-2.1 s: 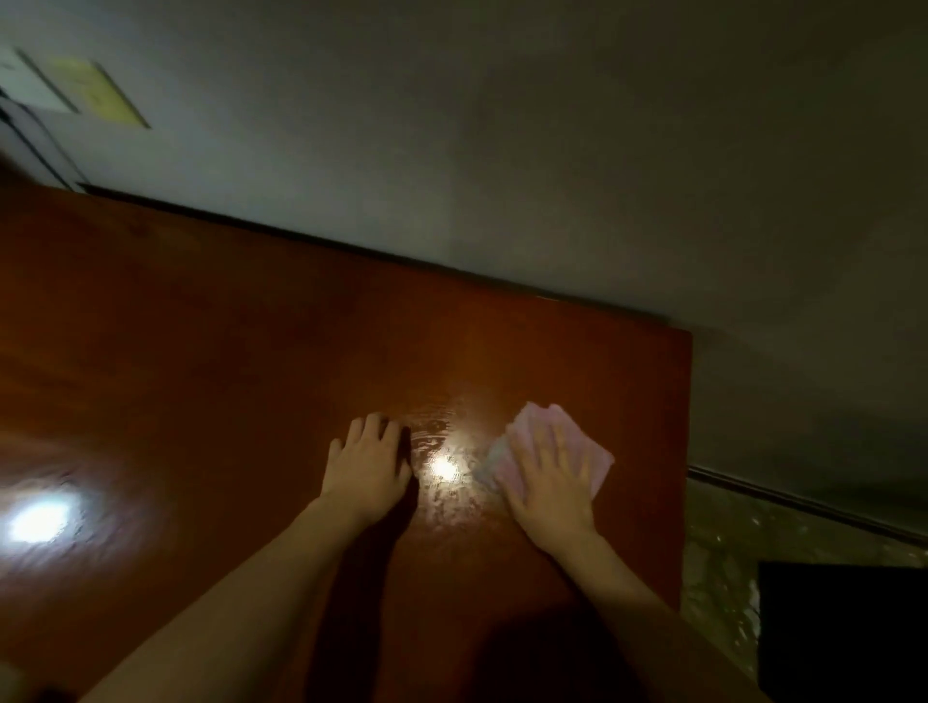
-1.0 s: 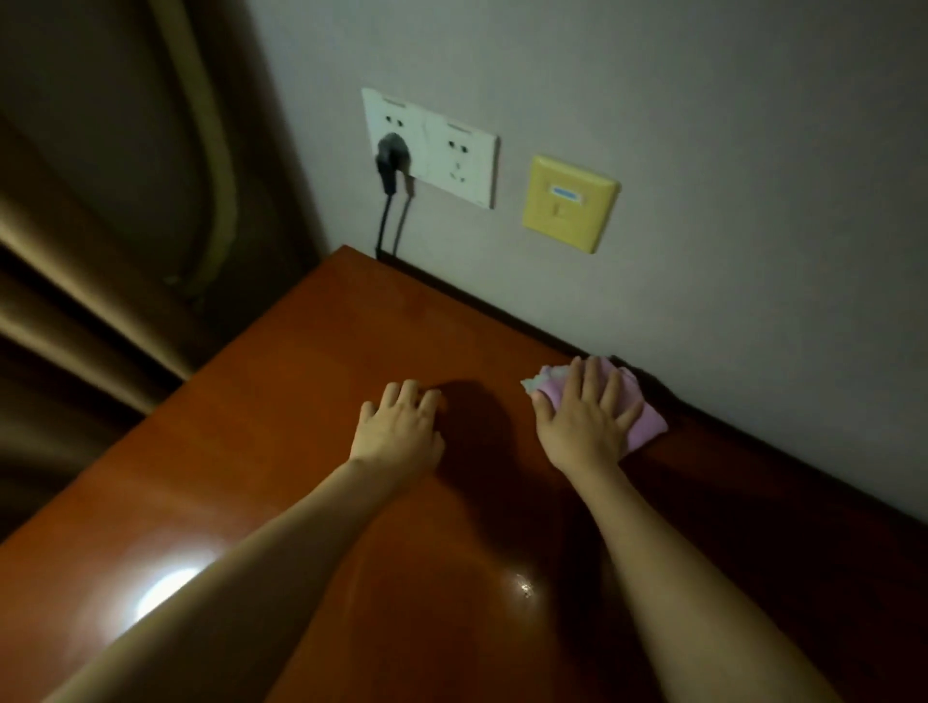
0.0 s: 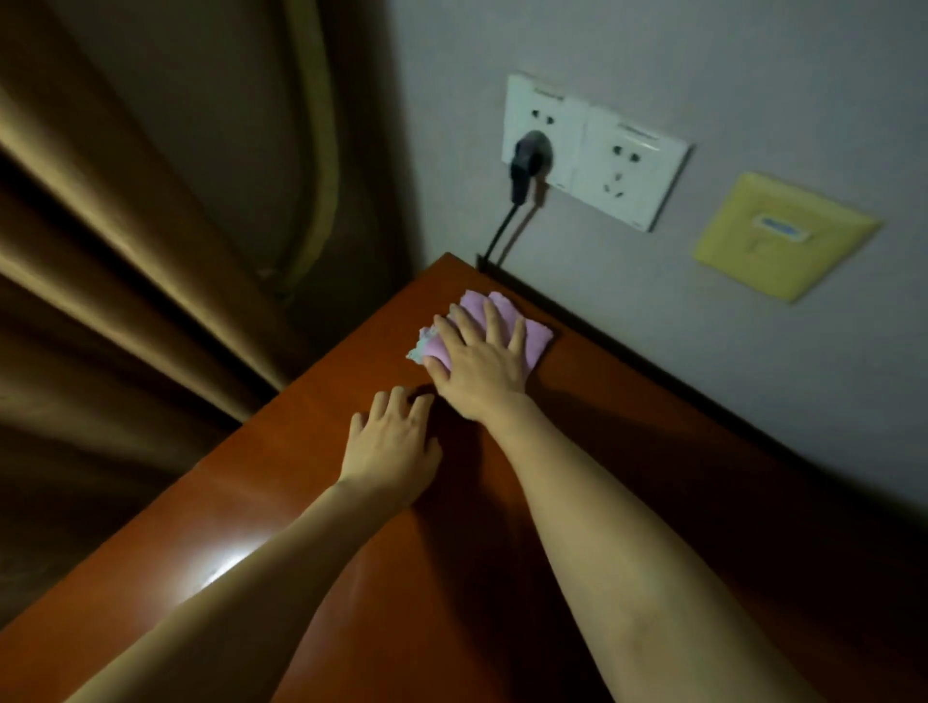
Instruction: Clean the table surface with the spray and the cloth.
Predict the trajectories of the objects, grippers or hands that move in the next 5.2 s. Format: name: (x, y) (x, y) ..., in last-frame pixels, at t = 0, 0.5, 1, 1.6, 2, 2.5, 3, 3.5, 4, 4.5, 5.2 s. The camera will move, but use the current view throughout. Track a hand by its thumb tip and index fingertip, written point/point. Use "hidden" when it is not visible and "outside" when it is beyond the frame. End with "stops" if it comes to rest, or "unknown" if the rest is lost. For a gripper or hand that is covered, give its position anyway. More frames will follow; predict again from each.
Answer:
pink cleaning cloth: (483, 335) (915, 593) outside outside outside (753, 618) (424, 379) (348, 378) (548, 517) outside outside
left hand: (440, 424)/(431, 377) (830, 654)/(821, 571) outside outside outside (628, 670)/(628, 585) (298, 493)/(301, 433) (265, 501)/(267, 445) (447, 589)/(445, 516) outside outside
right hand: (428, 351)/(439, 306) (833, 580)/(829, 510) outside outside outside (664, 604)/(677, 533) (367, 386)/(379, 341) (294, 398)/(295, 355) (483, 524)/(489, 464) outside outside

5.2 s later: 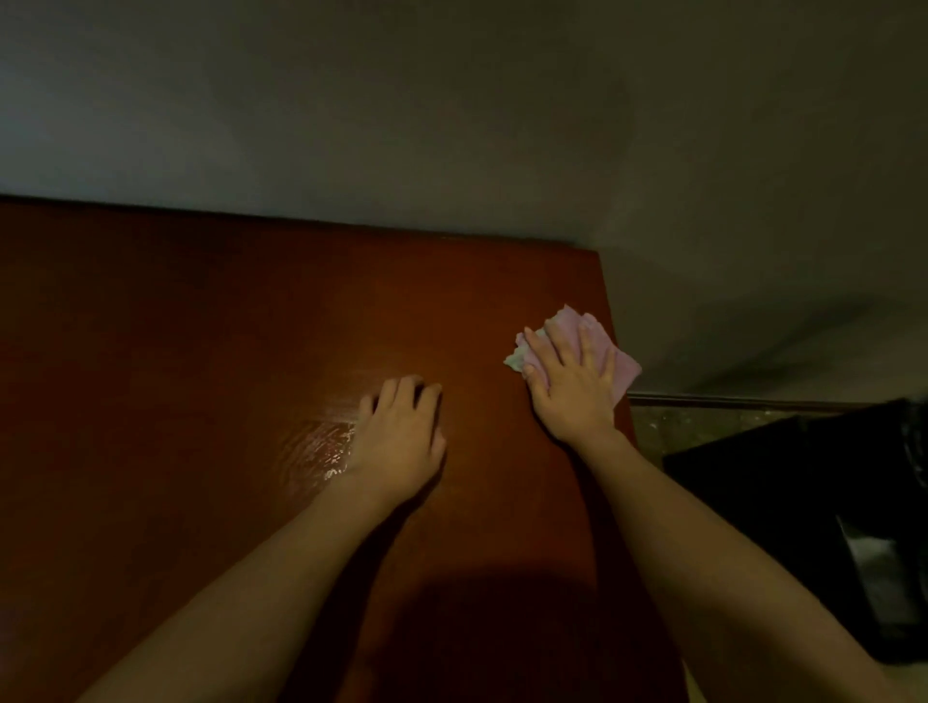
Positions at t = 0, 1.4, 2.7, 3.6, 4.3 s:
pink cleaning cloth: (574, 359) outside outside (352, 437) (608, 459)
left hand: (445, 416)/(439, 368) outside outside (156, 462)/(157, 407) (353, 495)/(345, 440)
right hand: (530, 361)/(529, 326) outside outside (294, 473)/(298, 421) (559, 465)/(558, 415)

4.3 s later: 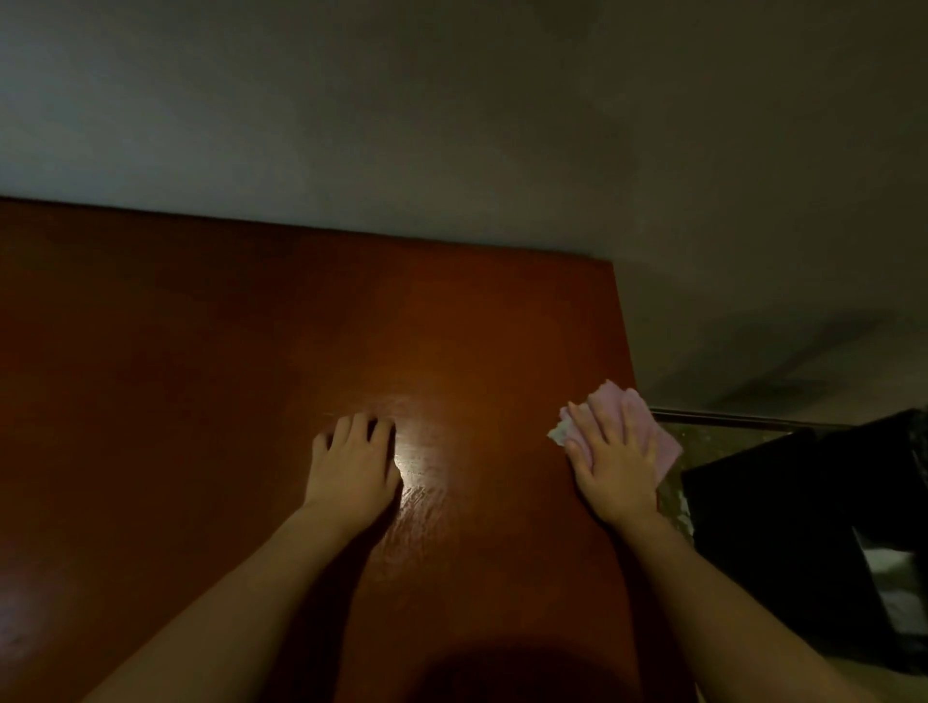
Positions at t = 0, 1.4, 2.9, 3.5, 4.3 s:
pink cleaning cloth: (616, 433) outside (328, 419) (621, 458) (459, 481)
left hand: (398, 449)/(392, 406) outside (169, 462)/(167, 416) (454, 466)/(446, 423) (313, 481)/(311, 439)
right hand: (573, 435)/(573, 398) outside (276, 444)/(286, 400) (578, 462)/(572, 422) (402, 501)/(408, 453)

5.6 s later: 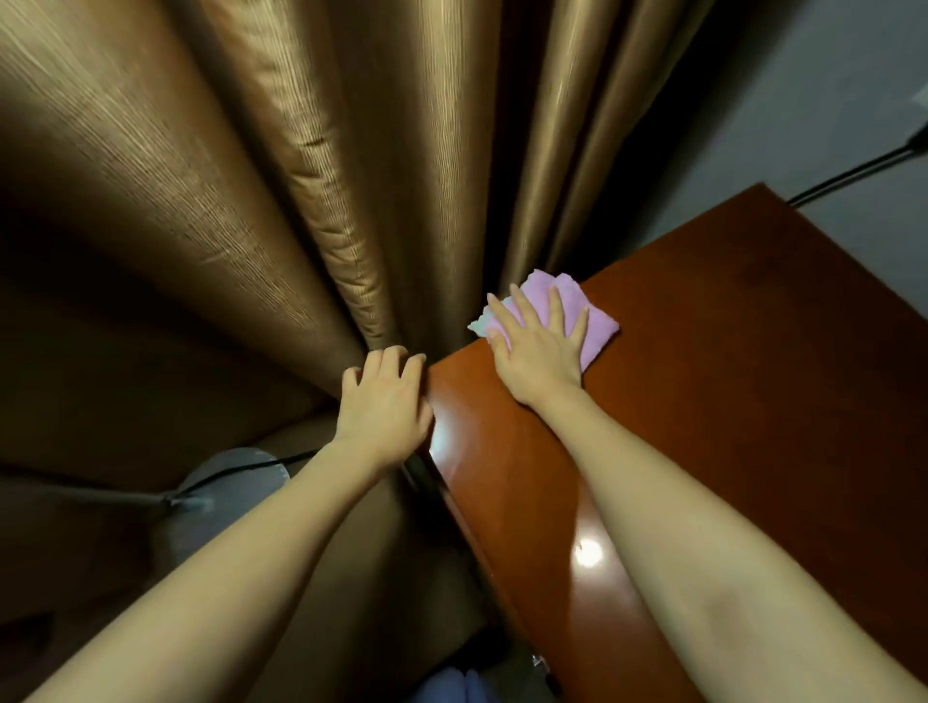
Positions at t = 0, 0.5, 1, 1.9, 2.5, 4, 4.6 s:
pink cleaning cloth: (547, 319) (600, 426) outside outside outside (540, 358) (552, 415)
left hand: (427, 389)/(420, 344) (492, 435)/(486, 397) outside/(861, 633) outside outside (431, 435)/(429, 389) (453, 438)/(449, 399)
right hand: (494, 327)/(493, 287) (544, 440)/(542, 392) outside outside outside (484, 366)/(485, 325) (494, 434)/(488, 388)

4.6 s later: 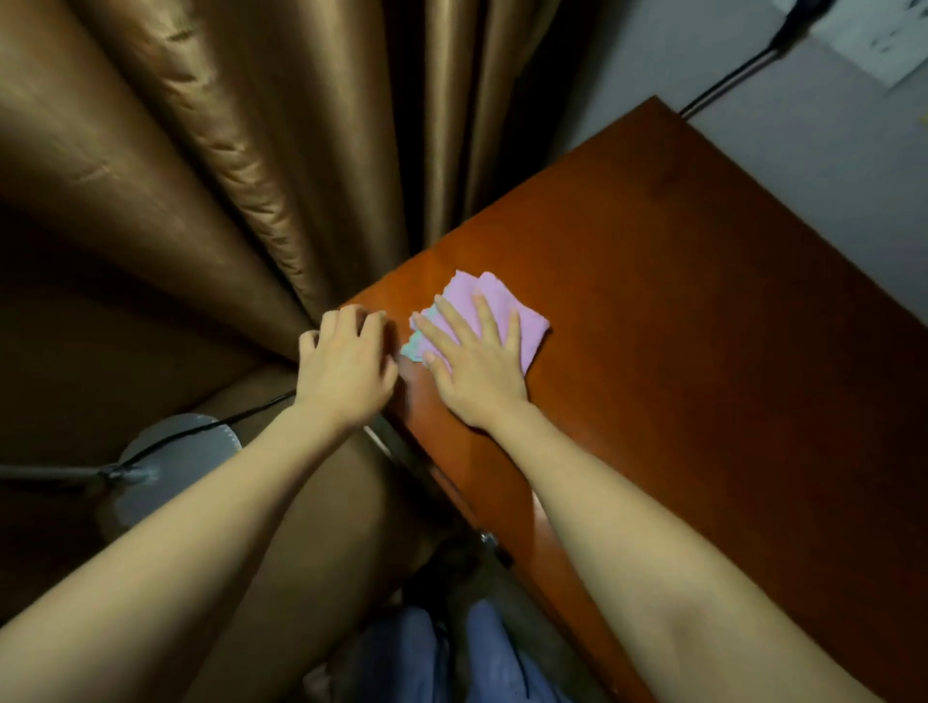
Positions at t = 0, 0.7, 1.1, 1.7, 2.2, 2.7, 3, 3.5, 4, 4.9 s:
pink cleaning cloth: (478, 325) (854, 619) outside outside outside outside (761, 615) (463, 317) (380, 308) outside
left hand: (387, 355)/(379, 321) (758, 539)/(745, 483) outside outside outside outside/(902, 684) (669, 552)/(665, 495) (343, 377)/(334, 335) (279, 386)/(266, 341) (722, 612)/(710, 549)
right hand: (427, 350)/(416, 308) (797, 619)/(803, 566) outside outside outside outside (705, 627)/(704, 568) (412, 332)/(414, 288) (331, 332)/(324, 290) outside/(792, 641)

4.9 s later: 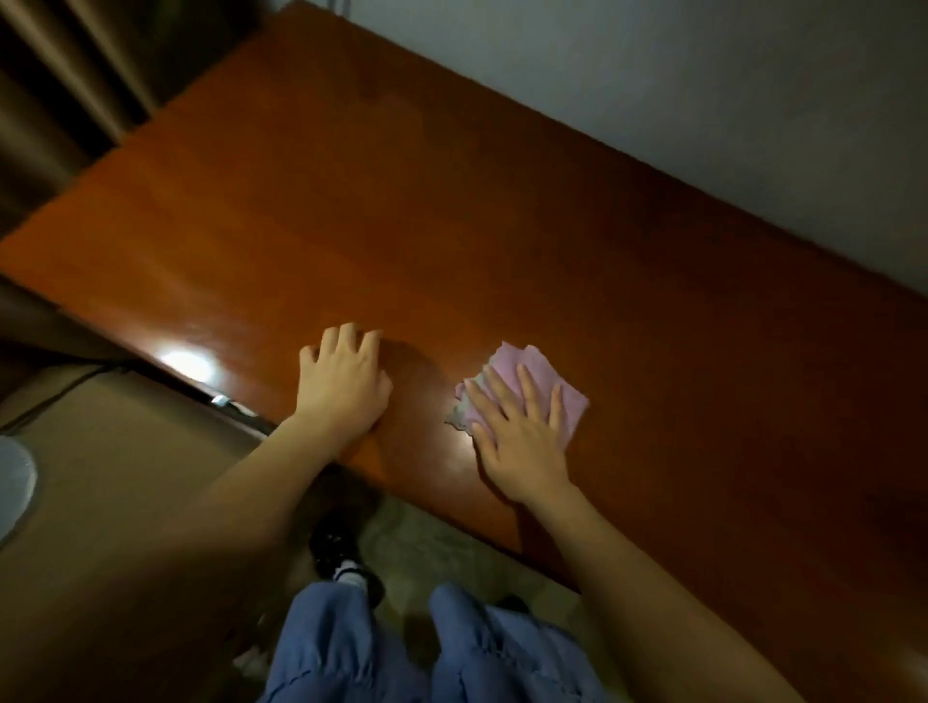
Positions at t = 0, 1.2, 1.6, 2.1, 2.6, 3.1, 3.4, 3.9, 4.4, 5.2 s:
pink cleaning cloth: (519, 397) outside (820, 617) (481, 428) (170, 285) (40, 241) (110, 282) (372, 413) (702, 582) outside
left hand: (385, 360)/(377, 322) (810, 534)/(815, 484) (692, 483)/(690, 437) (319, 372)/(324, 332) (18, 343)/(10, 308) outside outside (273, 317)/(278, 276) (577, 428)/(579, 387) (861, 520)/(858, 476)
right hand: (474, 417)/(476, 372) (924, 651)/(922, 609) (770, 589)/(774, 551) (425, 421)/(448, 378) (112, 308)/(115, 265) outside (70, 322)/(39, 280) (323, 445)/(329, 397) (659, 567)/(663, 532) (923, 657)/outside

